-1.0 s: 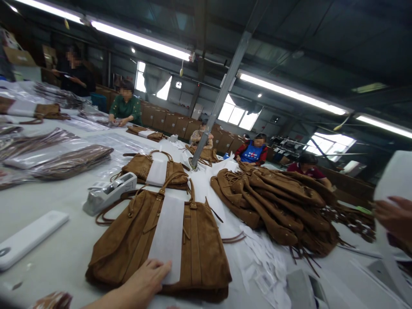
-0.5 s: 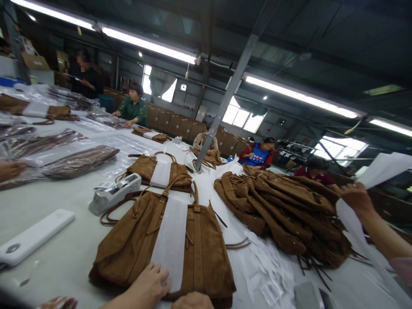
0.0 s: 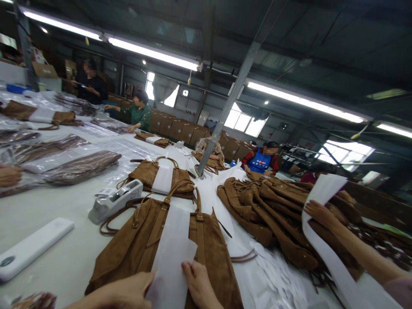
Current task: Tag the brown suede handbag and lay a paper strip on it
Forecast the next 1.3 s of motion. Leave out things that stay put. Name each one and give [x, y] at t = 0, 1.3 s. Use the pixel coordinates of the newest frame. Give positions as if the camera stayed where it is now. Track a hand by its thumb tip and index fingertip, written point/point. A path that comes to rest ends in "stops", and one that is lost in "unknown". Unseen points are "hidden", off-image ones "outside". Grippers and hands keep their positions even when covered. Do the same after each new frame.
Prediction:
left hand: [158, 308]/[164, 291] [164, 264]/[168, 253]
right hand: [185, 260]/[185, 275] [166, 272]/[165, 252]

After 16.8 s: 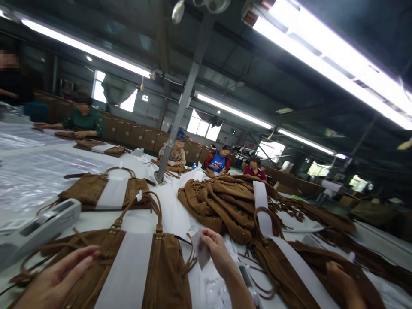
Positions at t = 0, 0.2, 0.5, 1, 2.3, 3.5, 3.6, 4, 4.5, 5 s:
white hang tag: [202, 249] [181, 261] [168, 271] [126, 299] hidden [94, 238] [96, 236] [99, 237] stops
right hand: [201, 236]/[197, 239] [180, 247]/[177, 247] [166, 257]/[162, 257] [128, 269]/[127, 261] [127, 221]/[124, 224] [109, 212]/[109, 219] [109, 210]/[110, 218] [108, 213]/[109, 218] [108, 214]/[108, 218] [112, 212]/[112, 219]

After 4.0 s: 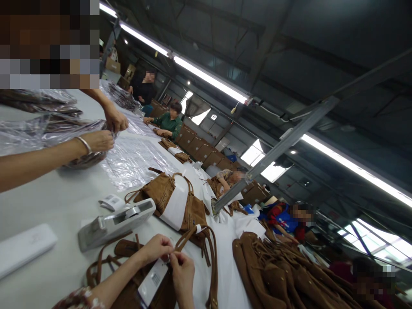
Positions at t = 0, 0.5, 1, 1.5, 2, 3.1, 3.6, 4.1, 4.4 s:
white hang tag: [153, 282] [152, 282] [152, 283] [156, 279] [174, 249] outside outside outside outside
left hand: [173, 250]/[171, 252] [174, 250]/[172, 252] [172, 248]/[170, 250] [175, 248]/[167, 254] [172, 239]/[175, 238] outside outside outside outside/[160, 293]
right hand: [172, 252]/[169, 257] [172, 253]/[168, 255] [175, 252]/[170, 260] [180, 263]/[176, 255] [180, 251]/[175, 249] outside unknown

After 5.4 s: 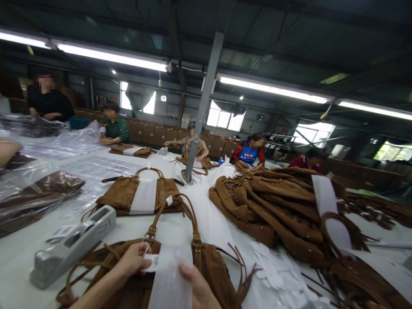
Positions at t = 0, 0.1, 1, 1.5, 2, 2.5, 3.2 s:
white paper strip: [173, 278] [172, 277] [163, 270] stops
white hang tag: [152, 263] [155, 259] [163, 252] [166, 253] stops
left hand: [150, 263]/[149, 254] [160, 258]/[156, 251] [152, 240]/[156, 238] [154, 248]/[163, 236] [160, 259]/[165, 243] [159, 251]/[159, 236] [163, 279]/[175, 255]
right hand: [181, 264]/[172, 261] [179, 266]/[172, 262] [173, 262]/[176, 243] [170, 262]/[174, 243] [168, 263]/[173, 243] [172, 258]/[177, 241] [176, 255]/[177, 242]

